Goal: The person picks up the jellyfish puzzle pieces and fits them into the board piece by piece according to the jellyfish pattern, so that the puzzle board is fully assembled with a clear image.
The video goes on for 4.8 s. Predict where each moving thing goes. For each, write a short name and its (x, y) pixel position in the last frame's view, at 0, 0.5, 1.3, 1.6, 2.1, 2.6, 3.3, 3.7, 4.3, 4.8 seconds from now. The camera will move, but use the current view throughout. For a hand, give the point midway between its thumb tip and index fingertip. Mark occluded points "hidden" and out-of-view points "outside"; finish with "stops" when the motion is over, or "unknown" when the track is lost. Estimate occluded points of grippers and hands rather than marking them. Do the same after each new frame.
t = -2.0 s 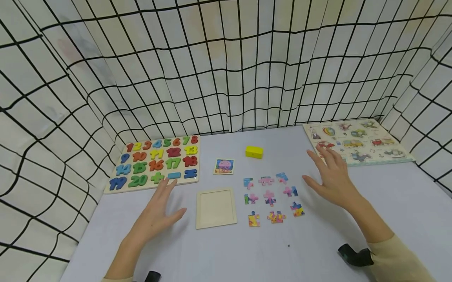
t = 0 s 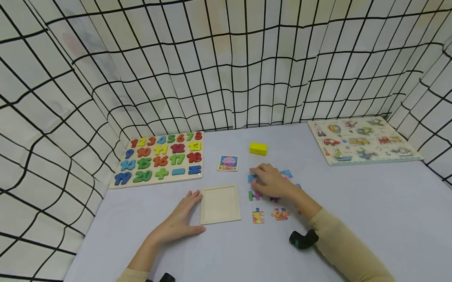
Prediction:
blue corner puzzle piece with pink patch: (252, 179) (252, 180) (250, 179) (245, 181) (230, 186) (217, 192) (214, 193) (214, 193) (212, 193) (209, 194)
right hand: (242, 176) (243, 179) (240, 178) (236, 178) (222, 185) (207, 190) (206, 188) (207, 188) (202, 192) (201, 191)

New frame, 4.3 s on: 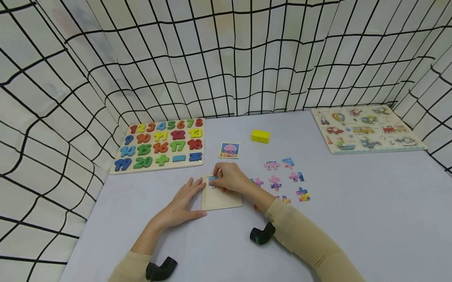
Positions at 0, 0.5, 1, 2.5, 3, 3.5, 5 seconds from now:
right hand: (203, 180) (202, 179) (203, 179) (239, 166) (262, 166) (264, 167) (263, 162)

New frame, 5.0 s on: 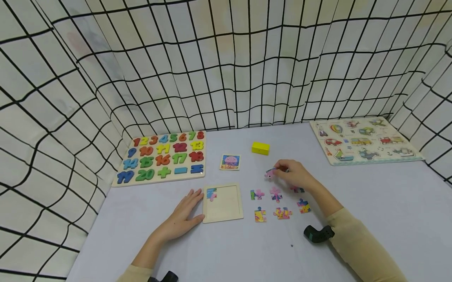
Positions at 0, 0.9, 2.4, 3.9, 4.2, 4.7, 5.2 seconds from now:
pink jellyfish face puzzle piece: (270, 174) (267, 170) (225, 190) (220, 192) stops
right hand: (264, 171) (260, 168) (219, 191) stops

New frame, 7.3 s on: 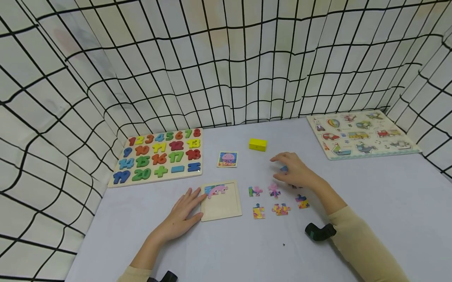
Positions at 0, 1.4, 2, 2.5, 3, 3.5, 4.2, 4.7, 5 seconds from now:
blue corner puzzle piece with pink tab: (285, 170) (289, 170) (289, 167) (282, 171) (263, 177) (250, 184) (232, 187) stops
right hand: (263, 168) (276, 170) (278, 165) (270, 163) (253, 172) (239, 180) (224, 182) stops

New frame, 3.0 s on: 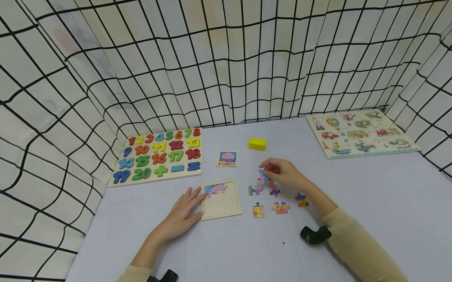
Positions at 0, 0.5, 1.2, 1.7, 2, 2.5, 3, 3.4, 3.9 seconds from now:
blue corner puzzle piece with pink tab: (263, 175) (249, 183) (231, 186) stops
right hand: (253, 171) (239, 179) (224, 181) (222, 182) (222, 182) (221, 183) (220, 187) stops

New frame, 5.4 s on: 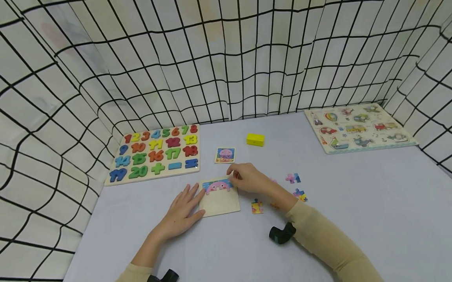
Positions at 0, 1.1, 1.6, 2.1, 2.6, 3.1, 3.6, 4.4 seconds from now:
green and pink edge puzzle piece: hidden (253, 186) (254, 187) (254, 186) (255, 186) (254, 183) (250, 182) (236, 190)
right hand: (220, 177) (248, 187) (247, 186) (247, 187) (247, 186) (246, 182) (243, 178) (231, 185)

